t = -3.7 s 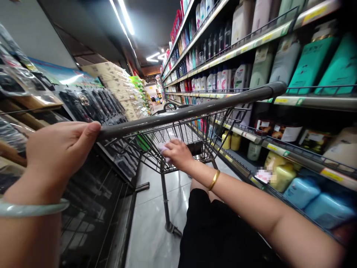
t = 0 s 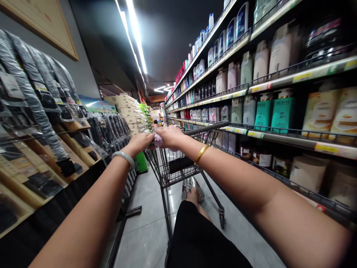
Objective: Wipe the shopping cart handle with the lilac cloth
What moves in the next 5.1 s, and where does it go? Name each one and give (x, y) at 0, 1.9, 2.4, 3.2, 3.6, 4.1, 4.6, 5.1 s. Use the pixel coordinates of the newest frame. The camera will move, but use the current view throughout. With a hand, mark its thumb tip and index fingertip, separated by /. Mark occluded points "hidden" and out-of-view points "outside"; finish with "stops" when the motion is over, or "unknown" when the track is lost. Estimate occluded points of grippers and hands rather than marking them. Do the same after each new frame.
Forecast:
dark wire shopping cart: (177, 158) (176, 155) (176, 156) (180, 153) (182, 151) (182, 149) (179, 150) (177, 142)
lilac cloth: (158, 138) (170, 133) (171, 130) (174, 131) (178, 129) (179, 128) (176, 132) (195, 124)
right hand: (158, 146)/(158, 136) (166, 137)/(164, 131) (166, 132)/(170, 132) (169, 133)/(170, 129) (173, 130)/(174, 127) (177, 129)/(178, 127) (172, 131)/(172, 130) (192, 125)/(192, 123)

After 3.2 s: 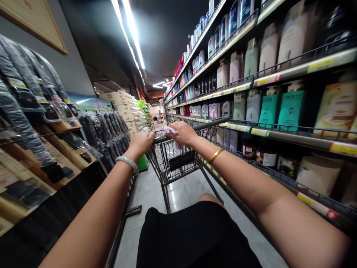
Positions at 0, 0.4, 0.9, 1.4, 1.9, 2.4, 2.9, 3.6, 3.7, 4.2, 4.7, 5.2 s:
dark wire shopping cart: (177, 156) (180, 153) (180, 151) (176, 152) (174, 144) (168, 149) (156, 145) (162, 141) (162, 135) (164, 150) (164, 157) (163, 160)
lilac cloth: (171, 132) (175, 129) (177, 128) (173, 132) (194, 123) (185, 129) (197, 124) (191, 126) (194, 127) (199, 127) (192, 139) (200, 143)
right hand: (165, 135)/(166, 130) (170, 131)/(171, 127) (174, 129)/(175, 127) (168, 132)/(168, 130) (190, 124)/(190, 122) (183, 133)/(179, 130) (196, 122)/(195, 122) (187, 129)/(187, 126) (189, 131)/(188, 127) (193, 131)/(201, 126) (190, 139)/(198, 138) (195, 147)/(199, 140)

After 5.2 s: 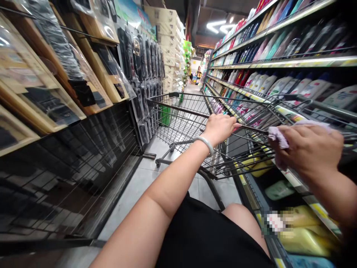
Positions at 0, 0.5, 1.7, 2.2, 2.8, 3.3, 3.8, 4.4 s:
dark wire shopping cart: (204, 132) (201, 129) hidden hidden (240, 136) (237, 136) (237, 129) (247, 127)
lilac cloth: (280, 137) (287, 132) (261, 142) (257, 146) (264, 146) (251, 148) (240, 147) (237, 150)
right hand: (266, 139)/(277, 131) (273, 139)/(272, 125) (251, 143)/(256, 135) (251, 144)/(252, 137) (248, 146)/(251, 139) (238, 148)/(238, 142) (232, 148)/(231, 142) (237, 146)/(238, 139)

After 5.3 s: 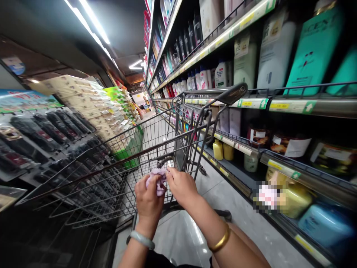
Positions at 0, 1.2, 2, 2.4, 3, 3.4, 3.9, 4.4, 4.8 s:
dark wire shopping cart: (148, 160) (150, 162) (153, 166) (153, 166) (149, 162) (149, 165) (150, 162) (149, 164) (147, 161)
lilac cloth: (157, 179) (163, 172) (168, 198) (167, 196) (148, 177) (153, 182) (150, 182) (148, 183) (150, 176)
left hand: (160, 182)/(159, 174) (163, 183)/(163, 173) (170, 202)/(174, 197) (163, 196)/(168, 191) (149, 182)/(150, 175) (151, 185)/(153, 180) (148, 183)/(150, 179) (147, 187)/(149, 180) (150, 185)/(151, 176)
right hand: (168, 172)/(167, 171) (174, 175)/(170, 170) stops

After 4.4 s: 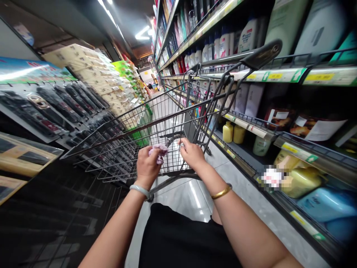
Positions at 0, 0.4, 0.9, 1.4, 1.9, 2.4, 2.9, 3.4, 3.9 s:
lilac cloth: (159, 152) (161, 147) (163, 143) (170, 141) (170, 145) (175, 149) (166, 150) (163, 148) (136, 150)
left hand: (158, 155)/(160, 150) (161, 154)/(162, 146) (164, 146)/(163, 140) (172, 145)/(169, 139) (170, 149)/(169, 144) (175, 154)/(176, 148) (165, 156)/(168, 150) (162, 155)/(164, 149) (143, 151)/(141, 147)
right hand: (183, 147)/(179, 144) (184, 146)/(181, 143) (194, 139)/(191, 137) (191, 139)/(193, 138) (174, 143)/(171, 144) (183, 151)/(180, 143) stops

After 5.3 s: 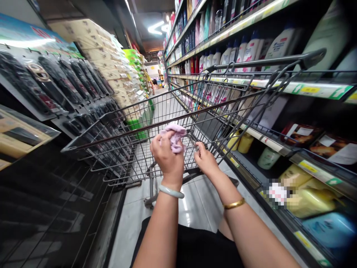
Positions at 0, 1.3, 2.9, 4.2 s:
dark wire shopping cart: (172, 125) (177, 135) hidden (171, 149)
lilac cloth: (175, 137) (164, 149) (194, 140) (191, 153)
left hand: (173, 140)/(169, 132) (166, 150)/(161, 147) unknown
right hand: (196, 153)/(194, 145) (196, 152)/(194, 145) (193, 148)/(188, 138) (191, 158)/(193, 147)

